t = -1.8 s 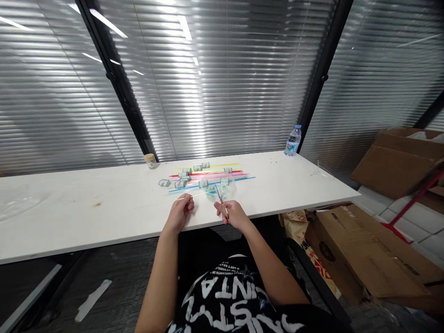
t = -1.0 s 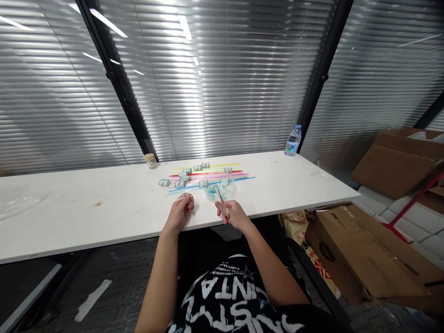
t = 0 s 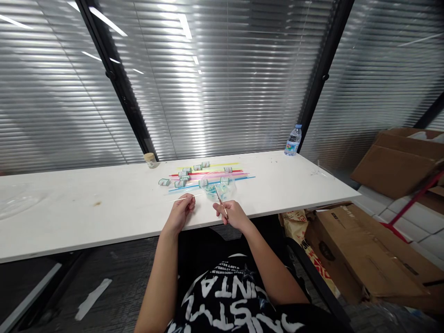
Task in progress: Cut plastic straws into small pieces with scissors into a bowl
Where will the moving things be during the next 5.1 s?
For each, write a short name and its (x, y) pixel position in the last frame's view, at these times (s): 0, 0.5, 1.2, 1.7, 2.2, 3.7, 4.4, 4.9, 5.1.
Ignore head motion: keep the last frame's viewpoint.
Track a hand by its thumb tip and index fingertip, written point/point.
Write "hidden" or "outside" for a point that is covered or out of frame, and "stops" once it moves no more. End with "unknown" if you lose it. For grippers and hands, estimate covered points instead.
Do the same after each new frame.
left hand: (193, 195)/(193, 203) (185, 192)/(188, 201) (180, 192)/(178, 203) (181, 192)/(179, 201) (186, 193)/(181, 202) (188, 193)/(184, 201) stops

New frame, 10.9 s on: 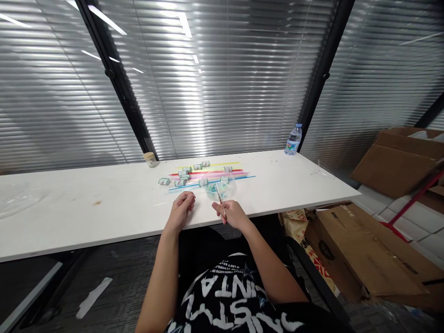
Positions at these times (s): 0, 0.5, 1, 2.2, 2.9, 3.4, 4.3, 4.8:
small metal scissors: (221, 201) (225, 193) (223, 194) (222, 195) (226, 192) (223, 194) stops
right hand: (212, 204)/(220, 217) (218, 194)/(220, 205) (216, 197)/(221, 208) (215, 198)/(221, 209) (218, 195)/(223, 207) (217, 197)/(222, 209) stops

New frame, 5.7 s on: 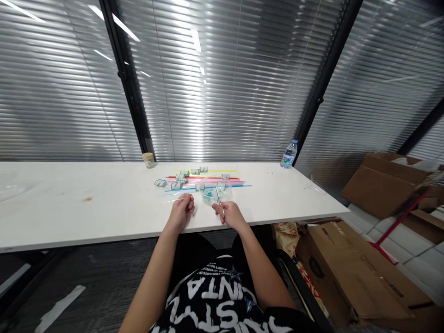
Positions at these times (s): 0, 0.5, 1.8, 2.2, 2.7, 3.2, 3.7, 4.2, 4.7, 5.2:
small metal scissors: (219, 202) (220, 202) (220, 162) (217, 165) (215, 159) (218, 170) (221, 203) (215, 202) stops
translucent white plastic straw: (193, 197) (193, 197) (183, 194) (179, 195) (179, 196) (185, 194) (183, 200) stops
left hand: (192, 193)/(192, 200) (192, 193)/(192, 199) (180, 192)/(185, 199) (178, 193)/(184, 200) (179, 194)/(184, 201) (187, 195)/(192, 198) stops
right hand: (212, 204)/(217, 216) (213, 203)/(218, 216) (219, 168)/(220, 168) (216, 168)/(217, 168) (214, 164)/(215, 166) (216, 179)/(220, 180) (212, 207)/(212, 216) (206, 204)/(208, 215) stops

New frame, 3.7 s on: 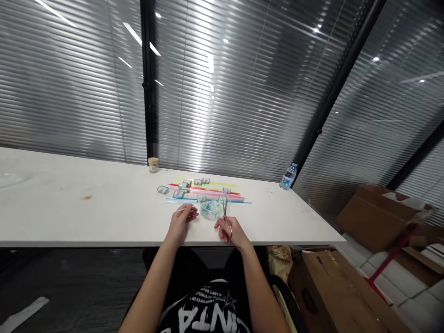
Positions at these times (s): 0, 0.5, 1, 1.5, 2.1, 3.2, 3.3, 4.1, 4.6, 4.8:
translucent white plastic straw: (189, 208) (192, 208) (192, 208) (191, 209) (192, 209) (194, 208) (195, 208) (199, 208) stops
left hand: (194, 204)/(194, 208) (195, 205)/(197, 211) (196, 205)/(197, 211) (197, 205)/(196, 211) (197, 205)/(195, 209) (199, 206)/(198, 209) (198, 206)/(198, 209) (202, 207)/(201, 211) stops

